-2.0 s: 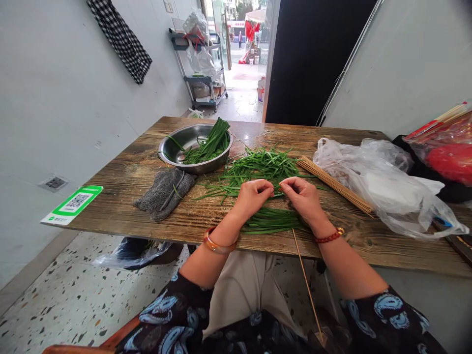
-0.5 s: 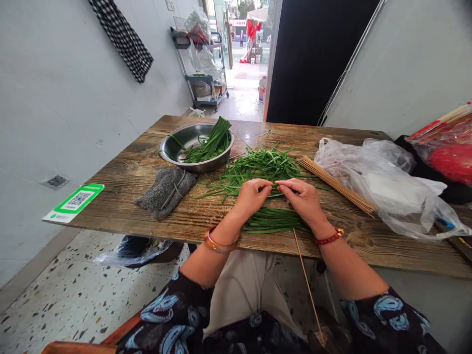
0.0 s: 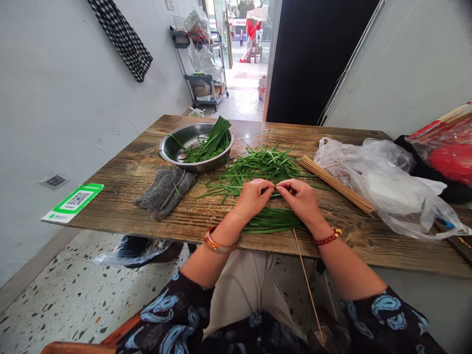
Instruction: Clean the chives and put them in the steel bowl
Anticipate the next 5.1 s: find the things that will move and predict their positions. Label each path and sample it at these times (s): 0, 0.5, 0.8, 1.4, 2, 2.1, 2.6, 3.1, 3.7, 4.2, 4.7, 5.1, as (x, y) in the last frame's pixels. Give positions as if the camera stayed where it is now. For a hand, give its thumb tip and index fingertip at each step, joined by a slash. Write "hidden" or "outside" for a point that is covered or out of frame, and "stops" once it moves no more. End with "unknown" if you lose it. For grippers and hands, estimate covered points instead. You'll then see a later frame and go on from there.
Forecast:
single bamboo skewer: (305, 275) (305, 275) (305, 275) (305, 275) (305, 275) (305, 275) (305, 275) (305, 275) (299, 278) (294, 273) hidden hidden
left hand: (272, 189)/(276, 191) (270, 187)/(273, 182) (270, 185)/(273, 184) (268, 185)/(270, 186) (270, 186)/(272, 187) (268, 186)/(271, 187) (274, 186)/(274, 186) (272, 188)/(276, 190) (274, 189)/(280, 191) (280, 197)/(285, 200) (280, 194)/(283, 196) (282, 198)/(284, 199)
right hand: (278, 188)/(276, 189) (286, 183)/(284, 186) (285, 182)/(285, 186) (287, 183)/(285, 186) (285, 184)/(284, 187) (285, 185)/(283, 188) (280, 188)/(278, 190) (295, 180)/(292, 177) (293, 232)/(299, 235) (292, 218)/(295, 223) (294, 216)/(293, 221) (293, 220)/(292, 217)

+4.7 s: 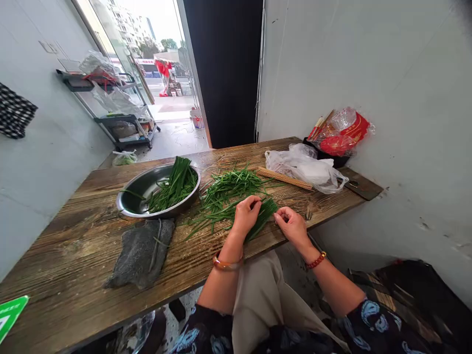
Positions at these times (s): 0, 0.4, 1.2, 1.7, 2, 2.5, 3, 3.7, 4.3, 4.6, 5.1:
right hand: (275, 215)/(276, 219) (276, 217)/(274, 217) (279, 221)/(276, 221) stops

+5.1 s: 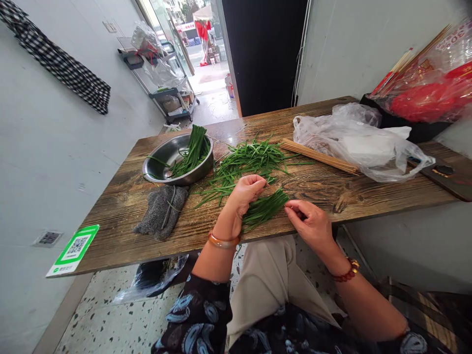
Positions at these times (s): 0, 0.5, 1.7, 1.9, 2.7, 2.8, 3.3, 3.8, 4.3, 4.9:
left hand: (270, 181)/(265, 187) (270, 182)/(262, 188) (268, 181)/(268, 186) (269, 180)/(268, 184) (269, 183)/(272, 181) (269, 183)/(273, 181) (268, 182)/(271, 182) (268, 182)/(271, 185) (271, 186)/(277, 189) (277, 186)/(270, 197)

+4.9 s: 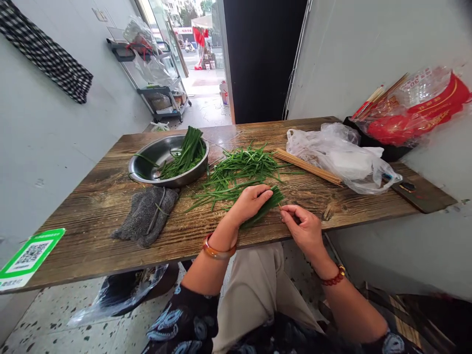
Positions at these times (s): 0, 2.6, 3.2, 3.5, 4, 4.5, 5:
bunch of aligned green chives: (265, 206) (260, 207) (253, 204) (254, 200) (267, 164) (256, 208) (256, 225)
single bamboo skewer: (290, 232) (295, 225) (298, 213) (299, 207) (311, 189) (295, 203) (296, 199)
left hand: (273, 193)/(266, 203) (269, 189)/(264, 199) (258, 180)/(262, 186) (256, 179)/(257, 181) (222, 158)/(223, 161) (250, 168)/(249, 171) (253, 195)/(250, 182)
right hand: (283, 212)/(280, 212) (280, 181)/(275, 169) (249, 177)/(248, 182) (253, 175)/(250, 182) (282, 144)/(279, 158) (257, 182)/(262, 191) (253, 203)/(260, 208)

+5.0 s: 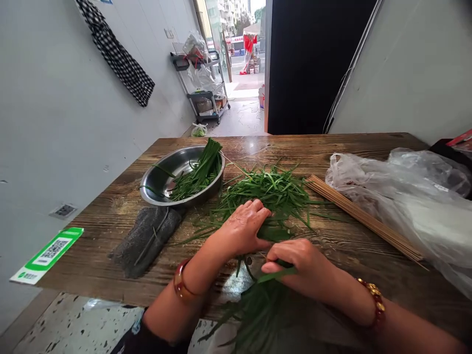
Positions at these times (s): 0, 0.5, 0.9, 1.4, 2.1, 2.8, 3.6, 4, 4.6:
bunch of aligned green chives: (262, 305) (283, 234) (267, 249) (267, 246) (268, 243) (269, 237) (270, 248) stops
single bamboo skewer: (336, 281) (340, 278) (321, 274) (321, 274) (320, 272) (320, 274) (329, 283) stops
left hand: (268, 240)/(268, 219) (258, 208)/(257, 209) (264, 206)/(259, 209) (265, 203)/(266, 209) (264, 203)/(263, 213) (268, 207)/(268, 217) (275, 215)/(276, 222) (272, 211)/(272, 222) (275, 217)/(277, 222)
right hand: (263, 266)/(273, 274) (299, 205)/(298, 215) (281, 217)/(277, 218) (283, 215)/(279, 205) (285, 213)/(281, 202) (289, 212)/(284, 198) (288, 212)/(280, 205) (286, 215)/(280, 209) (284, 217)/(276, 217)

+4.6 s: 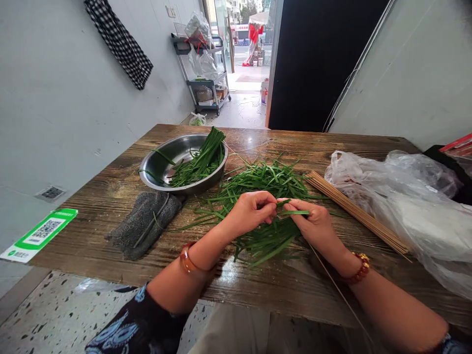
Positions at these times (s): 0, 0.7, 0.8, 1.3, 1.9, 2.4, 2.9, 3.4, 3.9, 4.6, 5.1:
left hand: (277, 207)/(278, 211) (268, 197)/(267, 204) (269, 198)/(269, 205) (271, 199)/(270, 205) (271, 200)/(271, 202) (273, 204)/(274, 207) (274, 205)/(274, 209) (276, 205)/(275, 210) (278, 205)/(277, 215) stops
right hand: (285, 208)/(276, 208) (289, 210)/(277, 196) (285, 217)/(271, 200) (288, 207)/(285, 189) (284, 211)/(277, 203) (288, 207)/(280, 203) (288, 205)/(282, 198) (290, 204)/(287, 202) stops

